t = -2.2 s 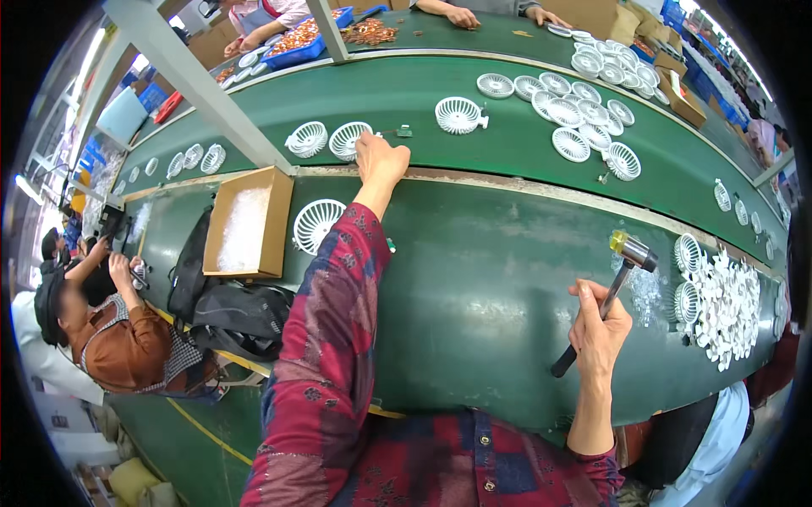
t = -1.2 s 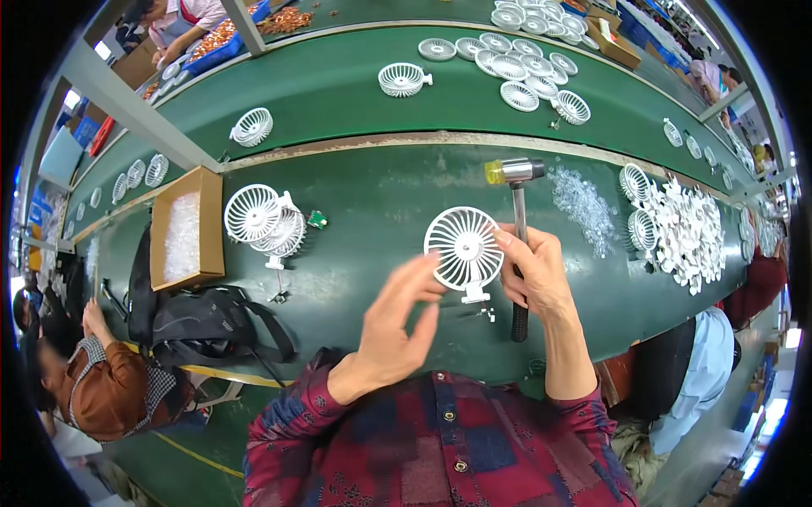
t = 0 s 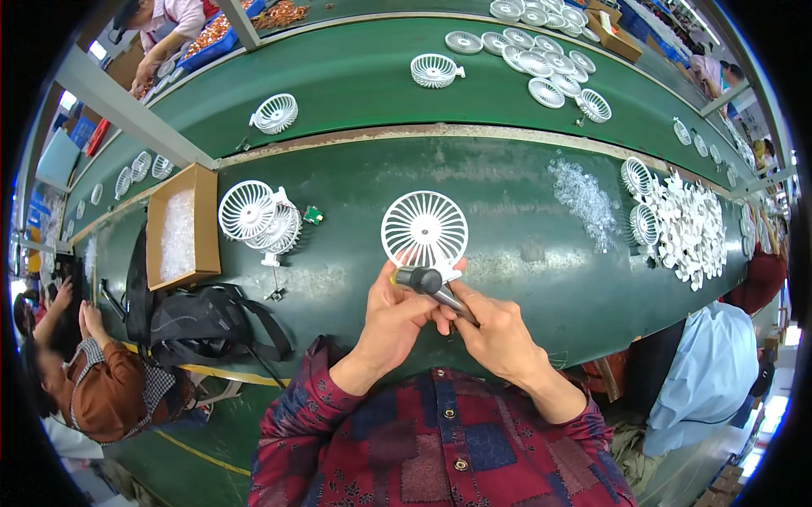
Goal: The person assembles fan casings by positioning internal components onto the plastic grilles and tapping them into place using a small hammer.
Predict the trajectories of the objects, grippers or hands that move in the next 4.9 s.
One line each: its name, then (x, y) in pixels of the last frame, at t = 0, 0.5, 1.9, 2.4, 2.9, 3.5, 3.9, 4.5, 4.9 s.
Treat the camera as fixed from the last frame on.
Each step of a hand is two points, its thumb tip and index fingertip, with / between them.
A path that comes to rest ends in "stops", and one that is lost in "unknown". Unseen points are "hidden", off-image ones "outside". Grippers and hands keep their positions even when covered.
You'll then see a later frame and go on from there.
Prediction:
small hammer with yellow tip: (450, 299) (457, 322) (455, 284) (428, 317) (499, 234) (523, 249) (563, 210) (571, 186) (578, 205)
white fan casing with wired board: (425, 231) (435, 236) (427, 238) (435, 251) (440, 274) (430, 271) (423, 285) (429, 291) (433, 287)
left hand: (432, 283)/(429, 251) (433, 289)/(396, 233) (412, 277)/(388, 236) (425, 287)/(407, 253) (448, 314)/(447, 282) (439, 304)/(444, 281) (429, 316)/(434, 292) (454, 309)/(429, 260) (454, 307)/(434, 254)
right hand: (457, 313)/(451, 284) (466, 300)/(460, 270) (448, 303)/(448, 281) (442, 318)/(437, 293) (467, 244)/(471, 253) (526, 271)/(521, 246) (550, 210)/(557, 218) (567, 192)/(574, 200) (563, 210)/(562, 216)

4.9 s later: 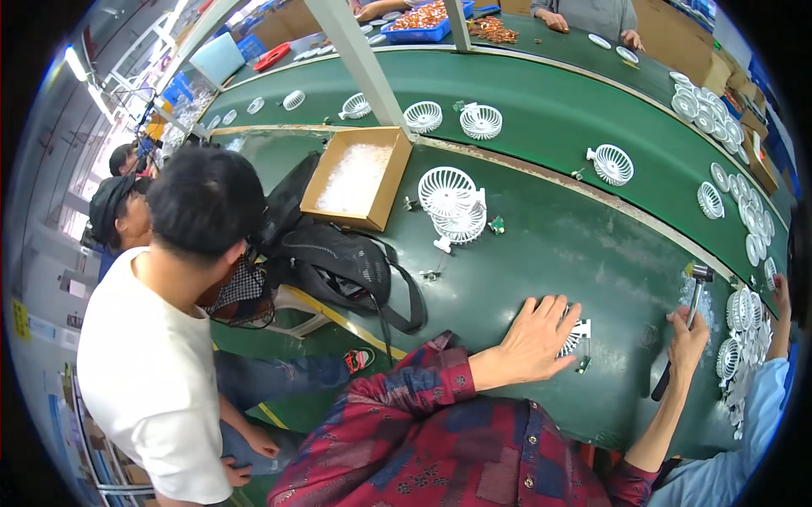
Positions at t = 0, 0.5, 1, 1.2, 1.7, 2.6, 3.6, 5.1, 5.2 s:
small hammer with yellow tip: (690, 314) (689, 313) (656, 323) (658, 320) (667, 323) (653, 334) (666, 338) (651, 317) (659, 330)
white fan casing with wired board: (562, 332) (560, 333) (558, 315) stops
white fan casing with wired board: (481, 122) (481, 122) (481, 122) hidden hidden hidden hidden (576, 145) (596, 163)
left hand: (569, 357)/(578, 305) (566, 355)/(576, 306) (589, 324)/(590, 268) (382, 111)/outside unknown
right hand: (679, 314)/(675, 319) (683, 318)/(684, 325) (644, 320)/(639, 323) (644, 317)/(640, 320) (654, 320)/(649, 316) (646, 317)/(642, 317) (656, 327)/(651, 327) (648, 326)/(642, 321) (650, 331)/(645, 326)

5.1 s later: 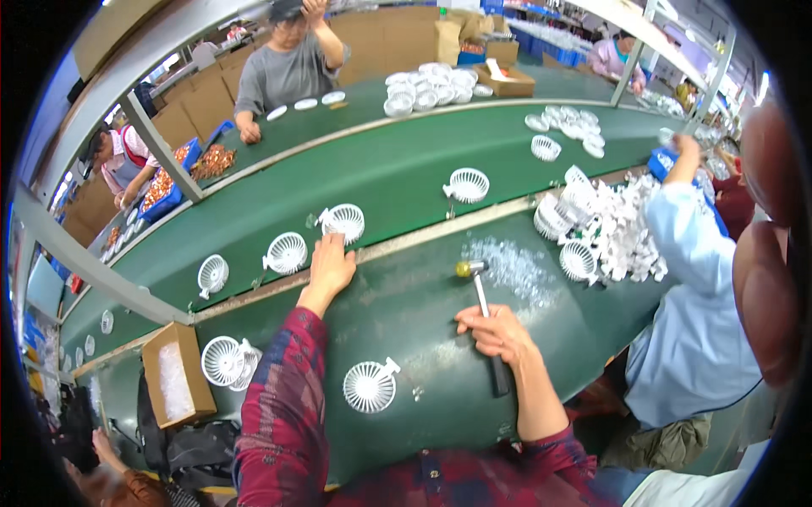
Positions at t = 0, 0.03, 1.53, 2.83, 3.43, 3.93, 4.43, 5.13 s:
small hammer with yellow tip: (485, 312) (501, 314) (513, 318) (509, 310) (510, 315) (514, 312) (499, 316) (504, 314)
white fan casing with wired board: (343, 223) (368, 225) (249, 362) (256, 350) stops
white fan casing with wired board: (212, 274) (212, 274) (212, 274) (292, 264) (241, 348) hidden hidden (243, 344)
left hand: (373, 251)/(367, 236) (384, 252)/(378, 238) (266, 381)/(255, 373) (297, 311)/(291, 303) (251, 362)/(243, 353) (71, 355)/(117, 183) unknown

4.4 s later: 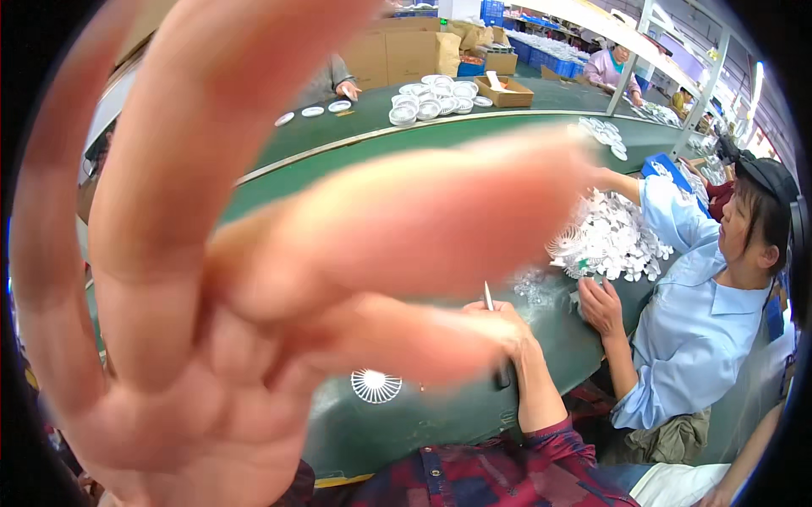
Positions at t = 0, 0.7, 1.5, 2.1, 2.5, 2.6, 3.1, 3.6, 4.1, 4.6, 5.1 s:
small hammer with yellow tip: (491, 311) (496, 309) (494, 311) (500, 312) (508, 312) (505, 311) (514, 311) (478, 308) (448, 349) (489, 332) (483, 332)
white fan casing with wired board: (376, 382) (376, 382) (376, 382) (376, 382) (376, 382) (376, 382) (393, 377) (386, 372) (394, 376) (388, 382) (393, 388)
right hand: (482, 312)/(474, 312) (482, 314)/(475, 313) (474, 309)/(470, 314) (484, 309)/(480, 312) (490, 305)/(484, 309) (491, 307)/(485, 311) (501, 314)/(494, 315) (469, 324)/(475, 322) (460, 363)/(453, 342) (475, 346)/(482, 343) (472, 351)/(475, 352)

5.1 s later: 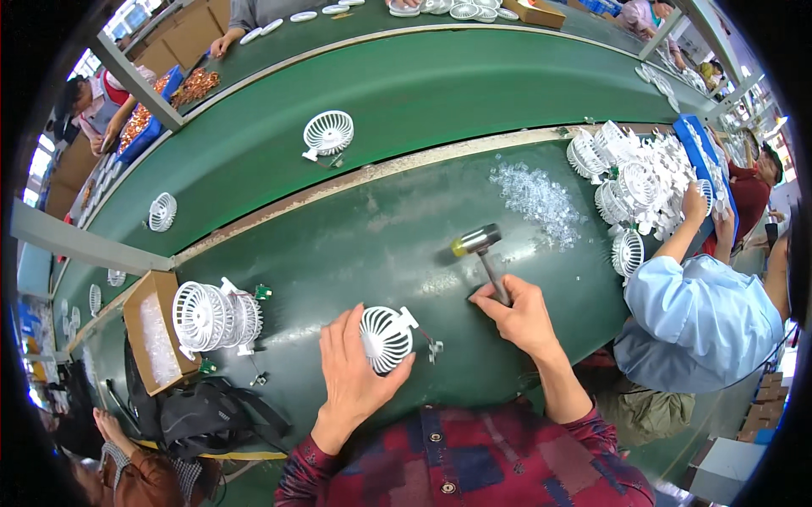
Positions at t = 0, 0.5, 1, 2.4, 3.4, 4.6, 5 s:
small hammer with yellow tip: (494, 276) (468, 301) (467, 302) (581, 300) (458, 290) (552, 296) (507, 264)
white fan casing with wired board: (383, 338) (417, 361) (416, 362) (425, 126) stops
white fan casing with wired board: (198, 316) (198, 316) (198, 316) (198, 316) (274, 377) (484, 343) (454, 324)
left hand: (401, 356)/(359, 308) (431, 384)/(397, 320) (433, 382)/(398, 319) (268, 312)/(240, 279) (288, 379)/(209, 330) (431, 392)/(407, 334) (428, 362)/(439, 337)
right hand: (480, 300)/(482, 300) (449, 316)/(437, 327) (447, 318)/(434, 329) (544, 288)/(534, 275) (440, 315)/(429, 297) (513, 313)/(505, 292) (471, 283)/(460, 276)

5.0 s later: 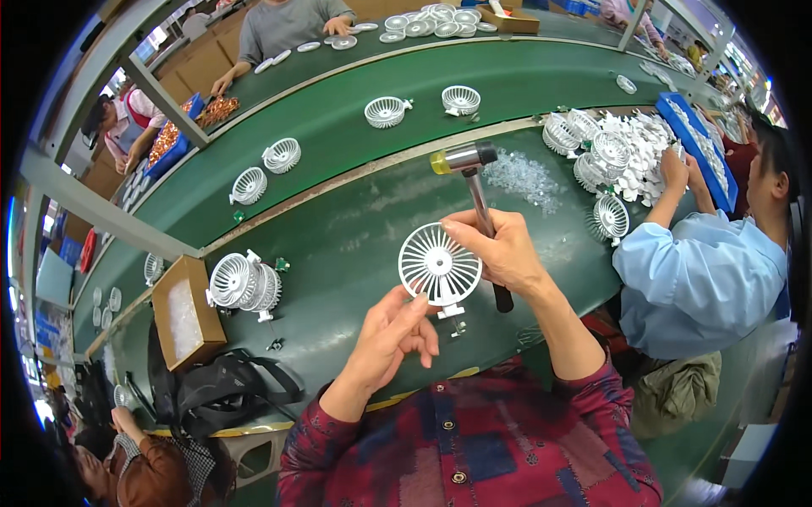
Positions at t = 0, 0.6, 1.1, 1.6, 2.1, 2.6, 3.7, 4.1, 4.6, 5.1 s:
small hammer with yellow tip: (482, 213) (450, 224) (453, 267) (437, 298) (472, 217) (481, 216) (443, 240) (459, 275) (500, 199) (482, 242)
white fan casing with wired board: (440, 262) (408, 259) (402, 254) (416, 256) (434, 237) (437, 267) (412, 284) (412, 284) (409, 296) (414, 300)
white fan casing with wired board: (249, 186) (249, 186) (249, 186) (249, 186) (249, 186) (270, 161) (326, 268) stops
left hand: (419, 295)/(432, 284) (414, 284)/(430, 278) (403, 273)/(416, 268) (415, 276)/(421, 276) (397, 228)/(390, 232) (279, 181)/(268, 170) (427, 318)/(430, 293) (422, 318)/(432, 296) (428, 317)/(396, 272) (426, 321)/(395, 265)
right hand: (452, 228)/(445, 229) (428, 239)/(433, 229) (443, 308)/(443, 290) (444, 306)/(437, 284) (448, 240)/(454, 230) (459, 231)/(462, 238) (442, 254)/(450, 248) (474, 282)/(473, 282) (496, 207)/(504, 211) (467, 258)/(459, 262)

